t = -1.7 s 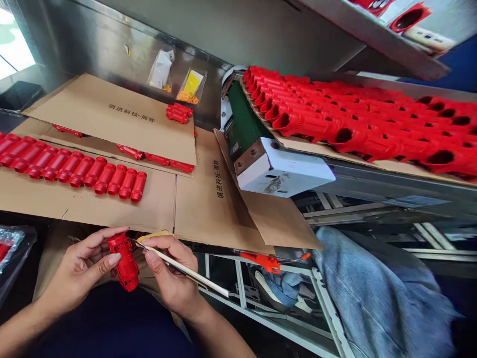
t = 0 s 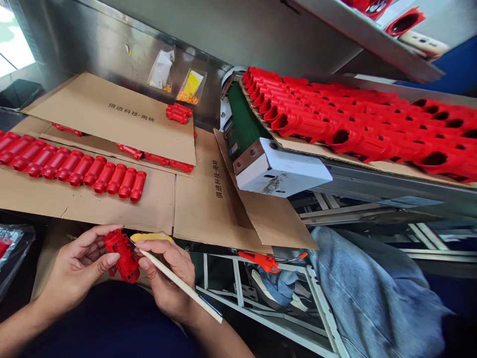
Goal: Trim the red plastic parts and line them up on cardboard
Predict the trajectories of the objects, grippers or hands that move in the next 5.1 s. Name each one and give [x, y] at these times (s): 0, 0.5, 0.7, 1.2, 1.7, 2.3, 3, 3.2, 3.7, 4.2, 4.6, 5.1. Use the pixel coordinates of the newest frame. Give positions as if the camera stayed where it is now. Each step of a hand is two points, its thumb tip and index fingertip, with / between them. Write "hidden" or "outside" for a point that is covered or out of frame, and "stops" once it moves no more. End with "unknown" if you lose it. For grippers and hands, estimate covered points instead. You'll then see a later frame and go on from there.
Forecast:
cream-handled trimming knife: [179, 282] [152, 306] [180, 280] [175, 254] [191, 264] [175, 294] [201, 270] [185, 285] [195, 275] [227, 237] [228, 234] [230, 234]
red plastic tube part: [122, 255] [114, 246] [118, 248] [119, 255] [113, 254] [112, 254] [109, 253] [105, 255] [110, 254] [137, 210] [150, 189] [150, 189]
red plastic tube part: [177, 116] [177, 116] [177, 116] [177, 116] [177, 116] [177, 116] [177, 116] [177, 116] [177, 116] [177, 116] [181, 112] [177, 137]
left hand: [121, 253]/[121, 230] [123, 248]/[113, 232] [117, 245]/[112, 227] [115, 237]/[124, 219] [112, 231]/[124, 217] [112, 230]/[120, 216] [111, 230]/[126, 215] [115, 232]/[132, 220] [117, 236]/[129, 232] [158, 182]/[157, 179] [179, 124]/[178, 114] [180, 140]/[172, 144]
right hand: [139, 261]/[134, 247] [130, 261]/[121, 250] [141, 256]/[138, 245] [156, 272]/[148, 260] [153, 253]/[149, 248] [135, 270]/[127, 256] [171, 292]/[159, 286] [147, 267]/[140, 257] [160, 253]/[155, 244] [203, 213]/[201, 208] [208, 214]/[200, 211] [214, 211]/[205, 212]

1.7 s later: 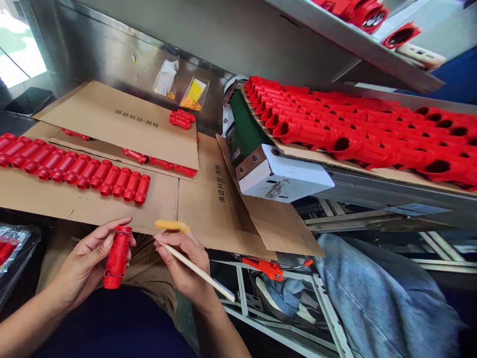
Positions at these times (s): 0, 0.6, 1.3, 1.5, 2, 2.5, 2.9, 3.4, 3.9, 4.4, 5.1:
cream-handled trimming knife: [195, 268] [180, 298] [206, 274] [190, 289] [200, 280] [231, 243] [231, 240] [233, 239] [177, 249] [172, 271] [160, 258]
red plastic tube part: [118, 257] [117, 257] [114, 255] [110, 257] [115, 256] [141, 214] [154, 193] stops
red plastic tube part: [180, 122] [180, 122] [180, 122] [180, 122] [180, 122] [180, 122] [185, 118] [181, 143] [124, 243] [115, 244] [115, 245]
left hand: [118, 234]/[129, 220] [118, 232]/[125, 219] [117, 232]/[131, 218] [121, 234]/[137, 223] [123, 238]/[133, 235] [162, 186]/[161, 183] [184, 130]/[182, 120] [185, 146]/[176, 150] [114, 252]/[120, 239] [107, 244]/[99, 229] [104, 232]/[101, 228]
right hand: [158, 256]/[154, 251] [139, 273]/[133, 259] [176, 296]/[164, 290] [152, 270]/[146, 259] [164, 257]/[160, 247] [207, 218]/[204, 213] [211, 219]/[204, 216] [217, 216]/[208, 217] [136, 245]/[142, 252] [130, 255]/[129, 258] [123, 254]/[128, 261]

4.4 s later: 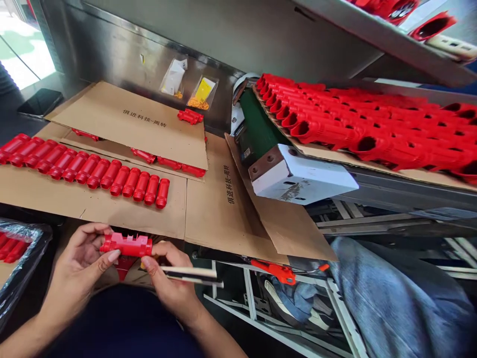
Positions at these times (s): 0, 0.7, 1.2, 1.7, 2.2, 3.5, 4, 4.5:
cream-handled trimming knife: [185, 273] [172, 260] [183, 296] [174, 305] [170, 319] [177, 307] stops
red plastic tube part: [127, 245] [126, 246] [115, 238] [113, 245] [120, 256] [114, 246] stops
left hand: [119, 245]/[111, 229] [116, 233]/[112, 228] [114, 233]/[112, 212] [115, 232]/[120, 220] [127, 239]/[136, 233] [118, 246]/[102, 236] stops
right hand: [142, 256]/[141, 259] [136, 256]/[139, 262] [128, 282]/[126, 275] [135, 285]/[126, 272] [124, 301]/[115, 293] [144, 273]/[137, 261] [146, 274]/[139, 262] [146, 274]/[140, 264]

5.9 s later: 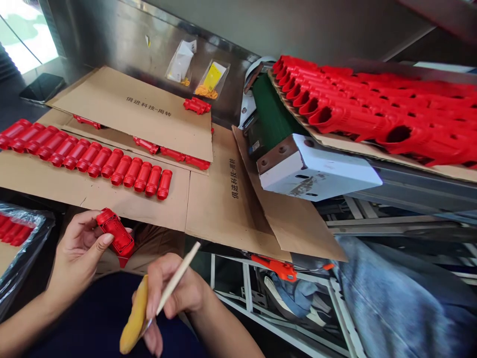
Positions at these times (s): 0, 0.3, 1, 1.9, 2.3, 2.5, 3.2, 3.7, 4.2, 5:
cream-handled trimming knife: [173, 284] [181, 287] [165, 294] [169, 296] [197, 260] [189, 277] [171, 291] [176, 262] [179, 242] [176, 285]
red plastic tube part: [116, 233] [115, 233] [119, 239] [121, 240] [127, 247] [126, 246] [122, 244] [124, 243] [126, 241] [113, 234]
left hand: [112, 232]/[105, 217] [111, 228]/[104, 217] [126, 241]/[119, 237] [127, 241]/[120, 237] [122, 240]/[116, 224] [123, 239]/[118, 215] [120, 245]/[113, 229] unknown
right hand: [159, 297]/[147, 292] [147, 262]/[140, 249] [137, 256]/[128, 245] [137, 257]/[128, 248] [163, 245]/[156, 237] [150, 254]/[145, 243] [135, 257]/[130, 249] unknown

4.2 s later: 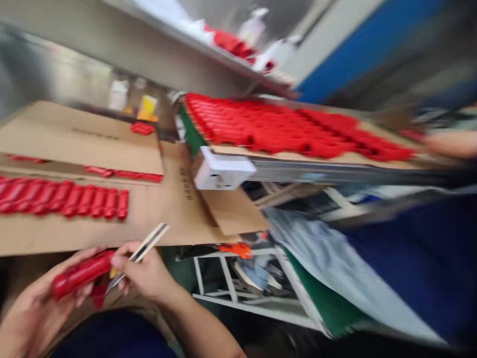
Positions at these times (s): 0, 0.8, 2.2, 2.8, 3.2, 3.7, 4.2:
cream-handled trimming knife: [139, 255] [134, 293] [147, 278] [135, 298] [137, 296] [142, 293] [143, 288]
red plastic tube part: [83, 273] [65, 270] [69, 271] [62, 276] stops
left hand: [84, 288]/[94, 253] [73, 268]/[70, 258] [75, 263]/[71, 276] [81, 275]/[63, 269] [75, 274]/[61, 268] [75, 275]/[63, 266] [75, 276]/[57, 273]
right hand: [102, 258]/[105, 267] [97, 286]/[86, 274] [108, 277]/[105, 273] [102, 284]/[93, 269] [102, 283]/[91, 272] [103, 284]/[94, 273] [101, 295]/[94, 287]

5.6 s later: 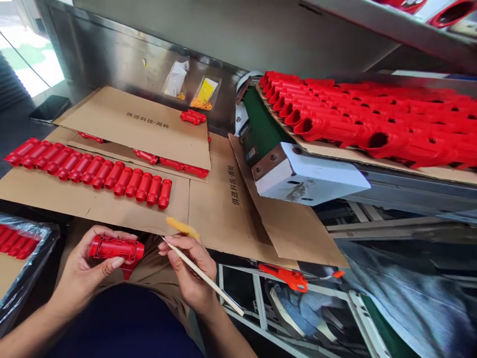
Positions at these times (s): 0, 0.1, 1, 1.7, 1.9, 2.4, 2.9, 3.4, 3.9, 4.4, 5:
cream-handled trimming knife: [203, 276] [208, 273] [245, 239] [246, 244] [246, 244] [203, 259] [189, 270] [183, 279] [173, 275] [179, 283] [170, 303]
red plastic tube part: [117, 250] [118, 248] [175, 193] stops
red plastic tube part: [191, 118] [191, 118] [191, 118] [181, 141] [182, 141] [140, 258] [132, 249] [129, 250] [121, 248] [108, 240] [103, 246]
red plastic tube part: [198, 115] [198, 115] [198, 115] [188, 135] [192, 138] [181, 138] stops
printed cardboard sheet: [139, 125] [139, 125] [139, 125] [143, 126] [149, 121] [140, 124] stops
left hand: [126, 249]/[116, 238] [126, 251]/[118, 238] [195, 170]/[184, 166] [182, 143]/[188, 136] [181, 146]/[185, 142] [139, 272]/[151, 244] [114, 235]/[110, 252] [113, 238]/[109, 253] [126, 246]/[110, 232] [109, 233]/[101, 220] [110, 232]/[119, 222]
right hand: [169, 250]/[164, 242] [172, 247]/[167, 240] [230, 215]/[223, 211] [229, 217]/[221, 213] [231, 217]/[224, 213] [164, 255]/[161, 253] [153, 253]/[152, 262] [150, 256]/[148, 261] [139, 259]/[141, 266] [134, 276]/[131, 270] [129, 288]/[119, 272]

